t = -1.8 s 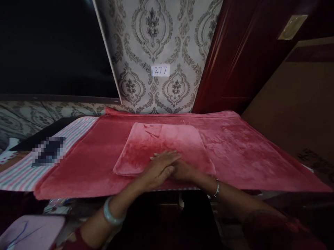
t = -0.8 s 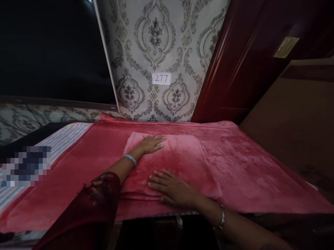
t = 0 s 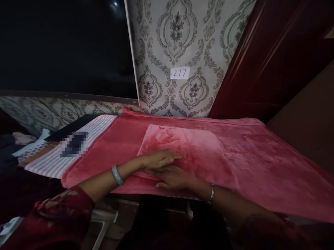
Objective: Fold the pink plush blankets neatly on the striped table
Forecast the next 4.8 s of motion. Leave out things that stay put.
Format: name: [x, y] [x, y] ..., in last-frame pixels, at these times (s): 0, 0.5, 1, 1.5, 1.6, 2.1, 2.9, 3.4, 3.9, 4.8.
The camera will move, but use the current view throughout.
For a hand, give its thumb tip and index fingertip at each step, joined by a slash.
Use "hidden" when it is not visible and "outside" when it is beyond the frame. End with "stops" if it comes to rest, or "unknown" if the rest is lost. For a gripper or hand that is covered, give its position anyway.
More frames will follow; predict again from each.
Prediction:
folded pink plush blanket: [183, 156] [182, 154] [184, 156] [184, 155] [184, 153] [183, 155] [183, 152] [181, 153] [179, 154] [177, 150]
left hand: [174, 162]/[181, 159] [167, 145]/[172, 137] [165, 134]/[165, 128] [162, 156]/[170, 151] [162, 165]/[170, 156] [163, 141]/[166, 132] [167, 155]/[170, 146] [177, 174]/[177, 156] [176, 173]/[177, 155] [205, 195]/[212, 176]
right hand: [155, 187]/[146, 169] [154, 190]/[145, 171] [156, 189]/[146, 171] [141, 191]/[132, 171] [142, 190]/[132, 172] [141, 188]/[131, 169] [168, 167]/[160, 165] [176, 146]/[172, 137] [183, 135]/[181, 129] [207, 140]/[205, 133]

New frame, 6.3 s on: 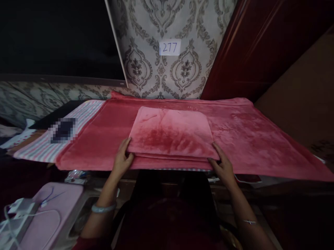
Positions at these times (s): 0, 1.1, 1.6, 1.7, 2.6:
left hand: [132, 152]/[131, 138] [130, 149]/[128, 143] [128, 147]/[127, 134] [128, 146]/[130, 134] [156, 118]/[157, 113]
right hand: [208, 156]/[212, 143] [212, 156]/[213, 144] [213, 156]/[209, 144] [214, 156]/[210, 143] [188, 126]/[188, 117]

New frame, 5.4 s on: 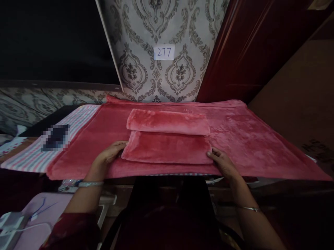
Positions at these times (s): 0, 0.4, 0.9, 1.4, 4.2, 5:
left hand: [132, 145]/[132, 146] [129, 145]/[129, 146] [131, 149]/[134, 147] [133, 152]/[133, 150] unknown

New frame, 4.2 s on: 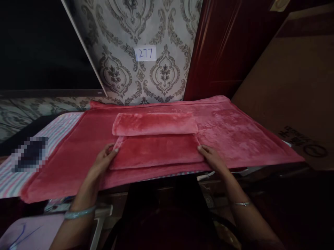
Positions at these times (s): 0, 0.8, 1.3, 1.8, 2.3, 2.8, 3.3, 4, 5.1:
right hand: [197, 147]/[196, 151] [198, 152]/[195, 150] [198, 148]/[195, 144] [198, 154]/[199, 143] [200, 156]/[196, 154] [187, 156]/[185, 145] [193, 154]/[189, 146] [202, 149]/[204, 139] [199, 151]/[199, 141]

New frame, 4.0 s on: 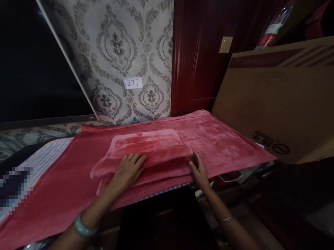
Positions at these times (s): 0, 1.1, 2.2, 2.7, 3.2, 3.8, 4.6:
folded pink plush blanket: [145, 155] [147, 156] [148, 157] [145, 157] [148, 156] [148, 156] [151, 158]
left hand: [142, 165]/[145, 157] [122, 182]/[126, 166] [161, 179]/[162, 163] [160, 178]/[163, 164] [148, 156]/[147, 146] [147, 159]/[142, 149] [133, 142]/[129, 139]
right hand: [190, 161]/[192, 150] [187, 163]/[186, 154] [164, 161]/[160, 152] [164, 146]/[164, 137] [159, 143]/[160, 136] [157, 145]/[158, 137] [157, 145]/[158, 138]

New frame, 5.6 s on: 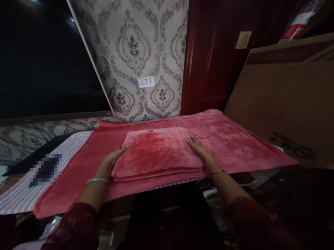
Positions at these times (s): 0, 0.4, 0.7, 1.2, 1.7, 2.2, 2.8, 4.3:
folded pink plush blanket: [158, 151] [158, 149] [152, 147] [150, 153] [150, 152] [151, 153] [147, 155] [149, 155]
left hand: [131, 145]/[131, 148] [129, 143]/[127, 140] [122, 145]/[119, 142] [121, 157]/[119, 151] [123, 156]/[118, 147] [146, 162]/[144, 151] [161, 163]/[161, 152] [168, 135]/[172, 134]

